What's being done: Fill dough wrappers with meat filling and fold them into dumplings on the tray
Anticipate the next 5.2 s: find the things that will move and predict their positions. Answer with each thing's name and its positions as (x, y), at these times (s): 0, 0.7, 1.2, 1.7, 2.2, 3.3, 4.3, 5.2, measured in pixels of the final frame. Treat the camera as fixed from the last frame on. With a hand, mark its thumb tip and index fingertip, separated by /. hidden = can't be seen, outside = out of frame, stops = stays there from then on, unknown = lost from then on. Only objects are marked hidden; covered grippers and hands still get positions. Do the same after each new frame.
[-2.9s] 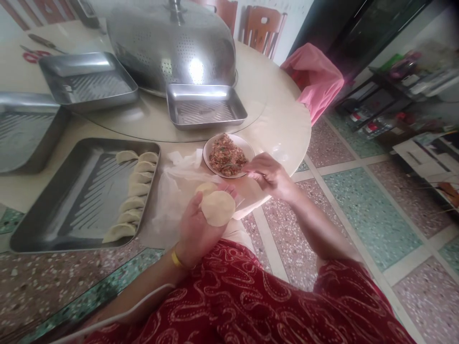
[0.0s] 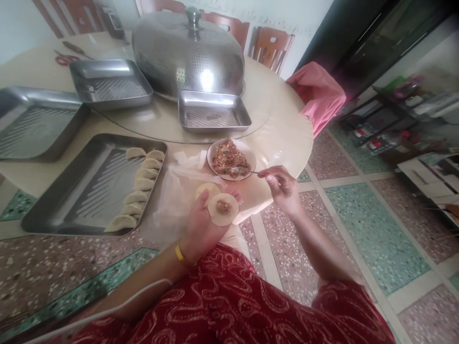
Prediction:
metal spoon: (250, 172) (244, 170) (248, 163) (242, 170) (241, 167) (261, 164) (242, 199) (245, 199)
round dumpling wrapper: (223, 208) (222, 207) (221, 204) (221, 199) (220, 198) (222, 195) (220, 200) (220, 199)
left hand: (209, 189)/(231, 189) (210, 189)/(228, 188) (208, 187)/(227, 185) (208, 183)/(227, 181) (206, 181)/(226, 180) (208, 179)/(228, 177) (202, 183)/(224, 176) (202, 181)/(226, 176)
right hand: (267, 175)/(260, 175) (260, 162)/(255, 167) (266, 153)/(261, 158) (256, 160)/(252, 164) (250, 156)/(249, 162) (281, 157)/(270, 163) (279, 220)/(270, 216) (280, 216)/(273, 211)

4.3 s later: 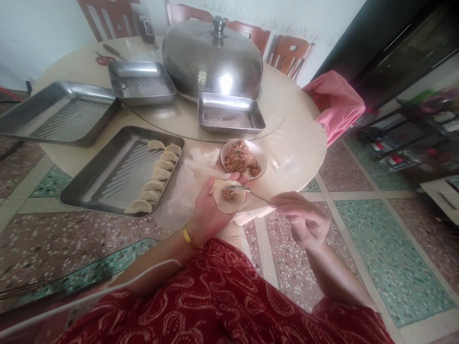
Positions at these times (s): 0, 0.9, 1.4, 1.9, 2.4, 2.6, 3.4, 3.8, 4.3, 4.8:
metal spoon: (254, 194) (256, 195) (265, 173) (259, 175) (259, 171) stops
round dumpling wrapper: (229, 196) (229, 195) (230, 196) (235, 196) (239, 196) (241, 198) (240, 201) (239, 195) stops
left hand: (215, 177)/(236, 174) (215, 176)/(237, 174) (219, 178)/(238, 175) (225, 176)/(244, 175) (228, 176)/(248, 177) (229, 176)/(251, 175) (224, 175)/(255, 179) (223, 169)/(249, 170) (224, 173)/(253, 174) (224, 172)/(252, 173)
right hand: (287, 218)/(280, 212) (289, 215)/(282, 208) (290, 185)/(283, 181) (287, 173)/(282, 170) (306, 165)/(293, 161) (336, 184)/(315, 171) (271, 219)/(257, 195) (257, 233)/(250, 207) (232, 243)/(228, 216) (253, 229)/(237, 205)

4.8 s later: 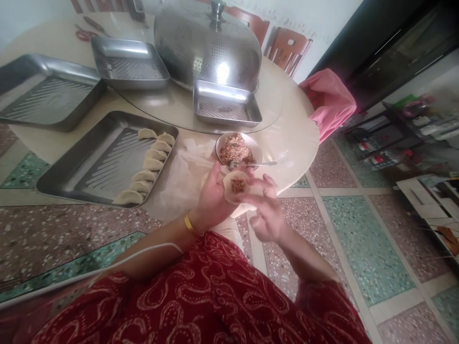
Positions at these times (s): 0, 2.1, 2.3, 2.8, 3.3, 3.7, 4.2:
round dumpling wrapper: (237, 187) (261, 199) (261, 201) (258, 198) (260, 200) (256, 190) (256, 193)
left hand: (219, 163)/(247, 164) (248, 160)/(287, 177) (247, 160)/(286, 176) (245, 157)/(286, 177) (247, 161)/(286, 179) (243, 154)/(279, 172) (244, 156)/(279, 172)
right hand: (248, 219)/(232, 195) (311, 183)/(270, 170) (310, 186)/(273, 170) (316, 197)/(282, 176) (302, 192)/(267, 177) (285, 202)/(281, 180) (263, 207)/(262, 203)

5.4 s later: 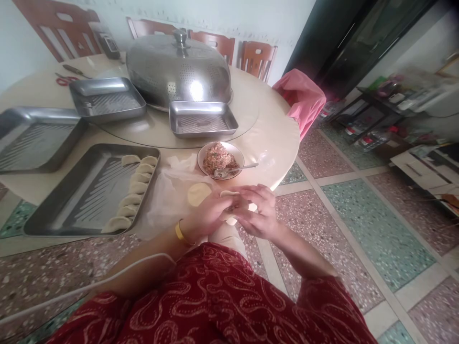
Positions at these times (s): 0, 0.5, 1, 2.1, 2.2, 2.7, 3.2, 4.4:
round dumpling wrapper: (235, 205) (232, 210) (234, 204) (227, 198) (227, 198) (224, 199) (220, 198) (216, 200)
left hand: (244, 201)/(245, 207) (240, 190)/(253, 201) (238, 188)/(247, 202) (223, 196)/(223, 195) (221, 195)/(225, 197) (219, 196)/(220, 201) (213, 198)/(216, 196) (211, 198)/(213, 197)
right hand: (233, 215)/(231, 215) (235, 206)/(233, 206) (234, 201)/(232, 197) (232, 198)/(232, 197) (232, 198)/(232, 198) (230, 198)/(229, 194) (226, 195)/(218, 194) (218, 199)/(213, 199)

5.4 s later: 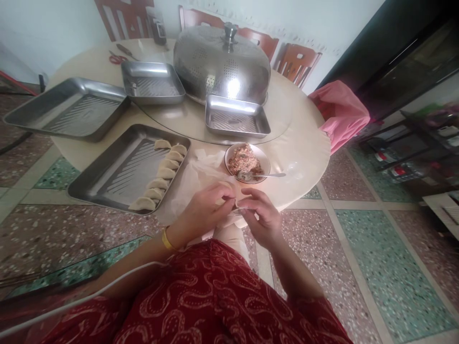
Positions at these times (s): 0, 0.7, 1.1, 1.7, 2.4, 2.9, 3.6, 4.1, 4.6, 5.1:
round dumpling wrapper: (237, 205) (237, 207) (236, 207) (233, 205) (232, 206) (232, 205) (232, 202) (227, 200) (226, 197) (233, 197)
left hand: (231, 198)/(233, 202) (233, 205)/(236, 210) (231, 204)/(232, 205) (225, 199)/(226, 200) (227, 200)/(227, 205) (234, 208)/(233, 205) (230, 206)/(226, 205) (233, 206)/(225, 196) (229, 201)/(228, 188) (231, 195)/(231, 192)
right hand: (242, 209)/(236, 207) (239, 209)/(235, 202) (243, 207)/(238, 203) (240, 205)/(233, 202) (237, 207)/(229, 204) (237, 206)/(234, 202) (237, 202)/(233, 200) (236, 199)/(231, 196) (236, 199)/(232, 188) (246, 200)/(241, 189)

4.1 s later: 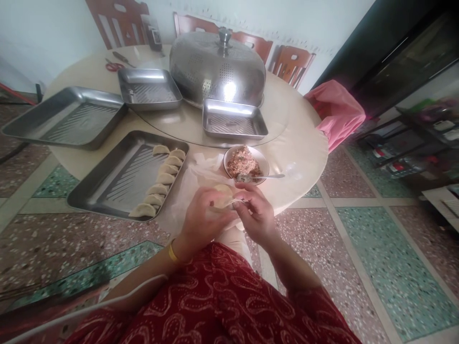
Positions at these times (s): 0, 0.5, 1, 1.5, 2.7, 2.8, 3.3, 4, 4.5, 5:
round dumpling wrapper: (227, 204) (227, 200) (234, 201) (237, 202) (240, 205) (241, 205) (242, 205) (243, 207) stops
left hand: (233, 210)/(225, 200) (230, 204)/(228, 192) (231, 198)/(231, 196) (237, 200)/(237, 198) (239, 202)/(241, 201) (240, 203)/(241, 201) (241, 202)/(243, 198) (247, 207)/(249, 206) (248, 208)/(248, 201) (246, 205)/(248, 202)
right hand: (236, 203)/(231, 200) (236, 203)/(232, 192) (246, 204)/(241, 193) (249, 201)/(244, 195) (249, 208)/(247, 199) (249, 209)/(249, 198) (256, 204)/(253, 202) (255, 200)/(250, 202) (258, 207)/(249, 204) (254, 211)/(255, 203)

